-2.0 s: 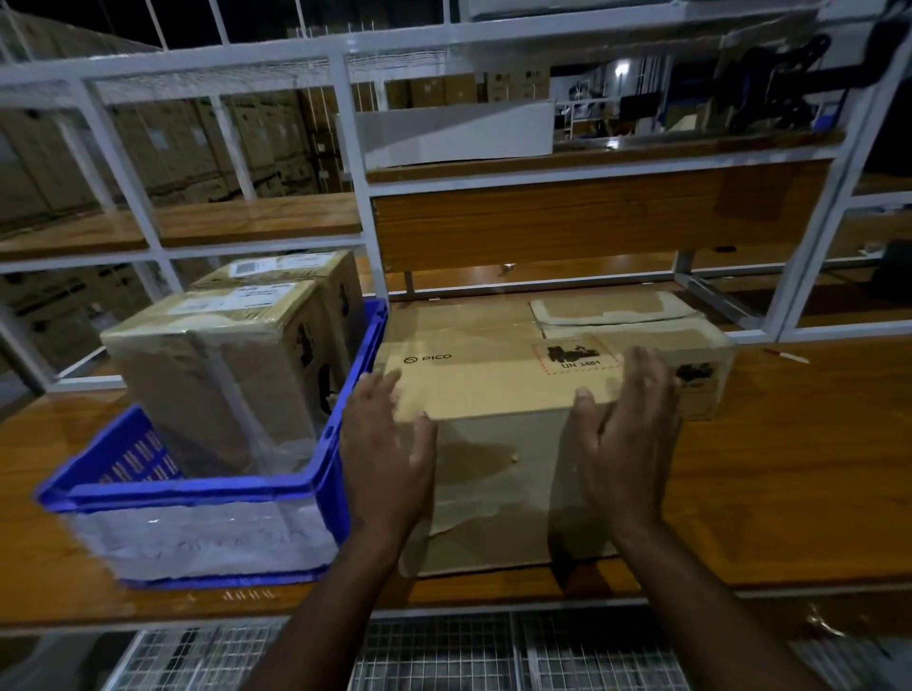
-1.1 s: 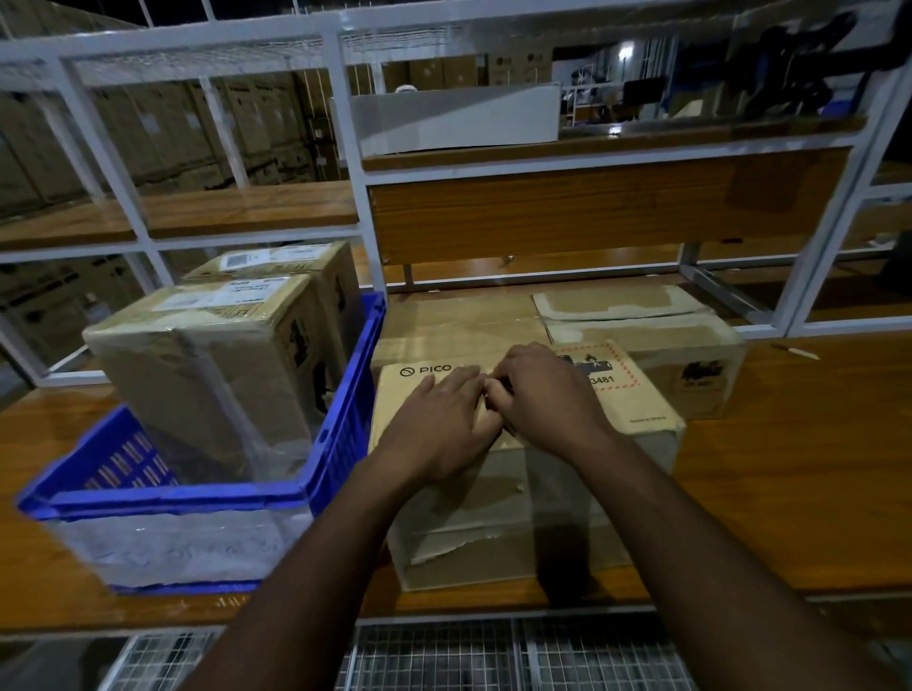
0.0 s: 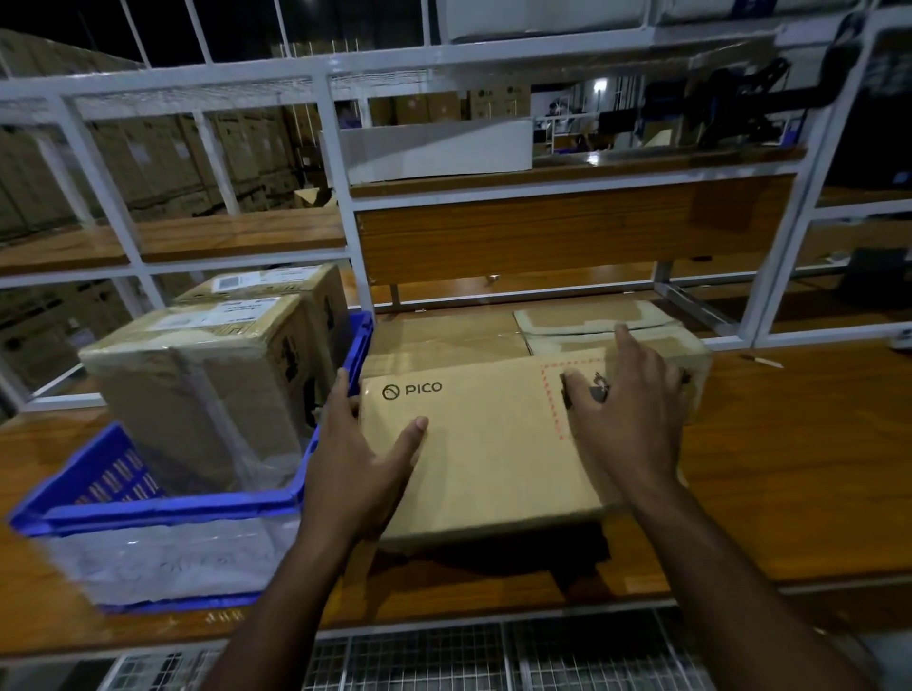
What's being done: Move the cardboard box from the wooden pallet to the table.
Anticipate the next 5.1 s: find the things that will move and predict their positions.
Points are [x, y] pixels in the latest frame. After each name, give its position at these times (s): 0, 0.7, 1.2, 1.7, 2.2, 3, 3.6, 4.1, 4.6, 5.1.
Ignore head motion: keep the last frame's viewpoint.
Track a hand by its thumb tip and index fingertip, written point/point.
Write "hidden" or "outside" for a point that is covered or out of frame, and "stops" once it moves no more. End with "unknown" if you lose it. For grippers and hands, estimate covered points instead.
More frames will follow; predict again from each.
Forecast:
PICO cardboard box with clear tape: [506, 449] [501, 492] [503, 489] [503, 489] [504, 487] [495, 462] [487, 458] stops
left hand: [420, 421]/[342, 365] [429, 485]/[405, 481] [460, 447]/[447, 453] [478, 447]/[464, 411] [455, 435]/[423, 400] [404, 435]/[363, 402] [421, 416]/[411, 374] [464, 401]/[469, 386] [433, 389]/[409, 360] [423, 397]/[362, 371]
right hand: [570, 370]/[623, 323] [583, 460]/[610, 464] [542, 432]/[545, 438] [482, 431]/[481, 422] [513, 419]/[521, 410] [565, 385]/[646, 342] [526, 399]/[526, 392] [463, 396]/[461, 403] [484, 374]/[509, 352] [517, 367]/[562, 340]

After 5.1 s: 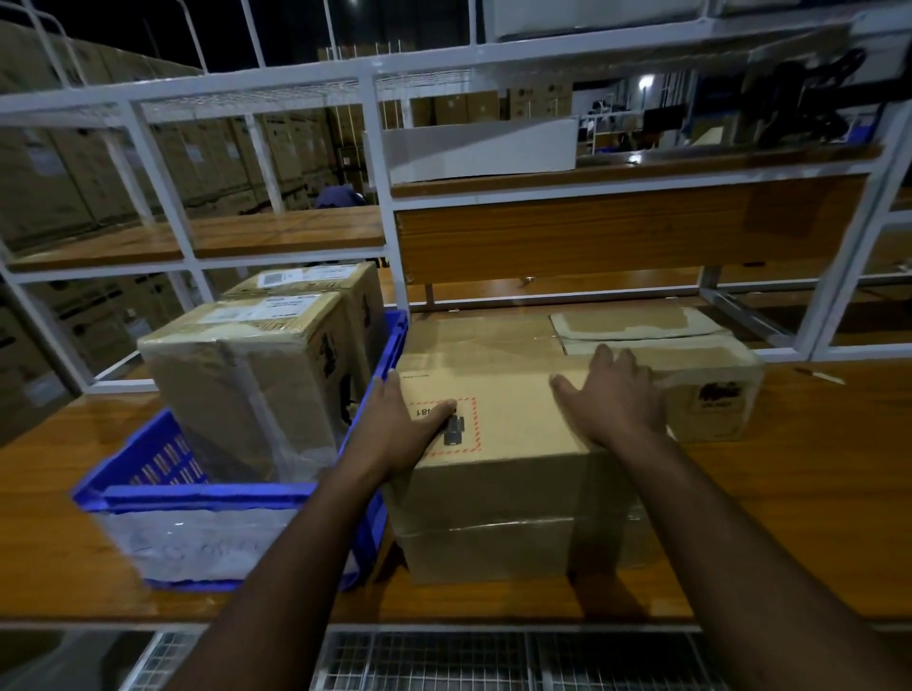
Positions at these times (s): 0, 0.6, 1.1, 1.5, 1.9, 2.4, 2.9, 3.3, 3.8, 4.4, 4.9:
PICO cardboard box with clear tape: [520, 463] [538, 455] [632, 440] [614, 444] [602, 442] [593, 440] [597, 444] [585, 441] [595, 444] [612, 528] [550, 466]
left hand: [457, 399]/[397, 370] [431, 394]/[392, 366] [491, 436]/[503, 449] [508, 379]/[515, 364] [567, 376]/[551, 357] [552, 382]/[529, 363] [537, 479]/[505, 437] [535, 523]/[517, 501] [529, 554]/[503, 515] [457, 567]/[458, 483] [474, 440]/[422, 364]
right hand: [555, 373]/[602, 346] [646, 399]/[654, 403] [548, 336]/[575, 294] [479, 366]/[477, 336] [613, 358]/[615, 356] [640, 364]/[644, 363] [666, 473]/[708, 439] [643, 528]/[664, 497] [682, 521]/[692, 489] [754, 462]/[816, 436] [610, 407]/[613, 351]

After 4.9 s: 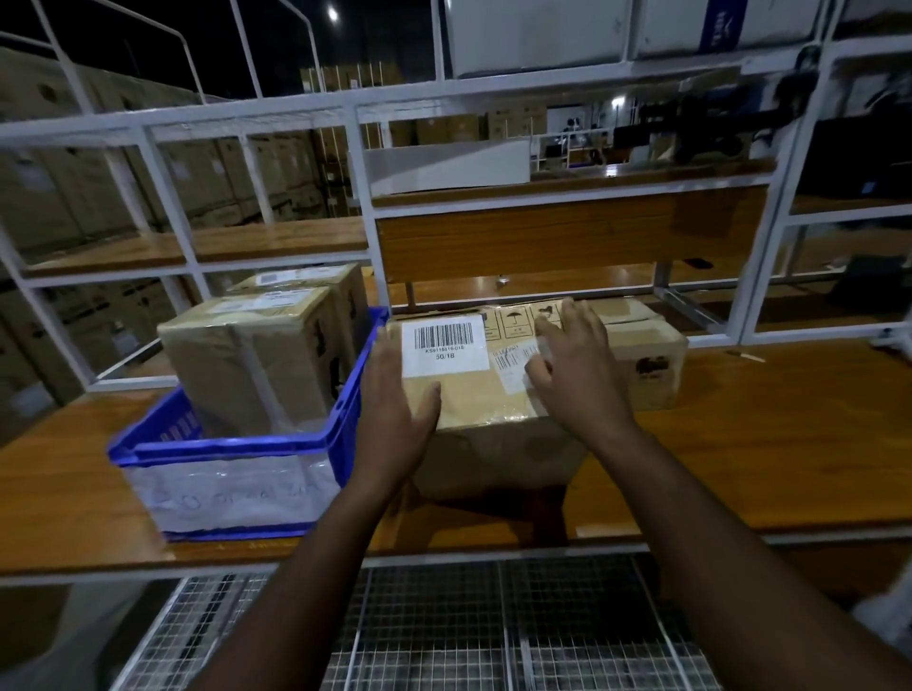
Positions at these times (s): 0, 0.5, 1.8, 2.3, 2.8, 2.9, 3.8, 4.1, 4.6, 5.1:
PICO cardboard box with clear tape: [492, 399] [488, 399] [541, 372] [545, 438] [488, 391] [474, 377] [468, 334] [467, 327] [465, 327] [459, 324]
left hand: [434, 379]/[394, 324] [469, 343]/[463, 317] [444, 398]/[460, 412] [415, 368]/[438, 375] [376, 356]/[397, 364] [378, 348]/[396, 354] [365, 277]/[378, 279] [366, 271]/[376, 274] [372, 272]/[363, 256] [430, 300]/[418, 265]
right hand: [535, 355]/[539, 315] [503, 337]/[505, 319] [669, 352]/[652, 326] [683, 398]/[657, 405] [642, 335]/[616, 342] [628, 327]/[599, 336] [544, 296]/[530, 309] [536, 293]/[525, 304] [532, 293]/[540, 280] [483, 307]/[487, 264]

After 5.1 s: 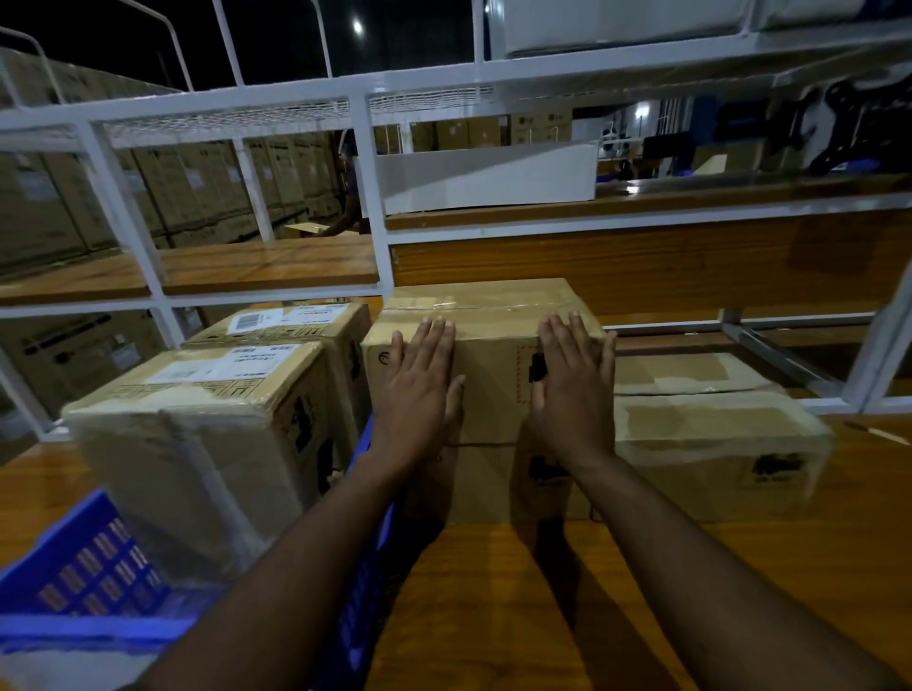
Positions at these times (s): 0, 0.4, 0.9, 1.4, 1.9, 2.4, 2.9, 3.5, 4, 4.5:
PICO cardboard box with clear tape: [487, 365] [481, 355] [470, 347] stops
left hand: [464, 372]/[447, 320] [476, 428]/[445, 362] [342, 657]/[298, 575] outside unknown
right hand: [539, 381]/[548, 321] [500, 424]/[503, 366] [366, 633]/[355, 547] outside unknown

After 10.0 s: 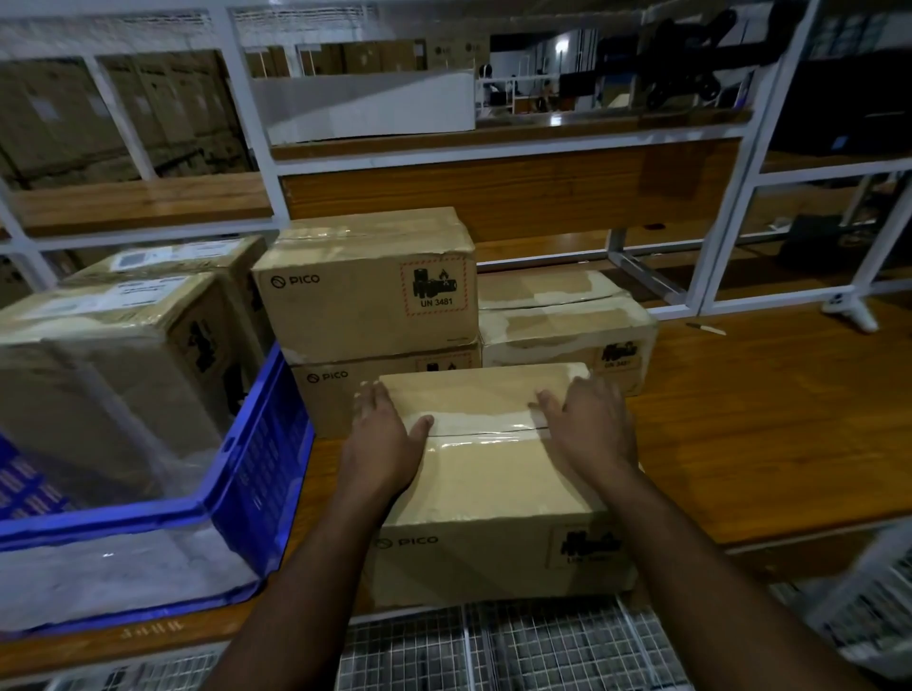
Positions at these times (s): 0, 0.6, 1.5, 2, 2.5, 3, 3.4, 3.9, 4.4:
PICO cardboard box with torn white tape seam: [499, 482] [501, 462] [474, 470] [472, 460] [476, 451] [474, 451] [472, 456] [460, 479] [460, 475]
left hand: [426, 410]/[374, 377] [414, 409]/[369, 383] [385, 424]/[371, 378] [433, 405]/[422, 360] [439, 393]/[428, 356] [405, 390]/[374, 348] [388, 399]/[339, 364] [356, 445]/[328, 430] [407, 470]/[389, 429]
right hand: [542, 388]/[570, 387] [563, 385]/[634, 344] [544, 383]/[548, 377] [455, 393]/[456, 368] [436, 379]/[438, 356] [501, 357]/[523, 361] [520, 361]/[560, 337] [558, 394]/[581, 390] [514, 447]/[516, 437]

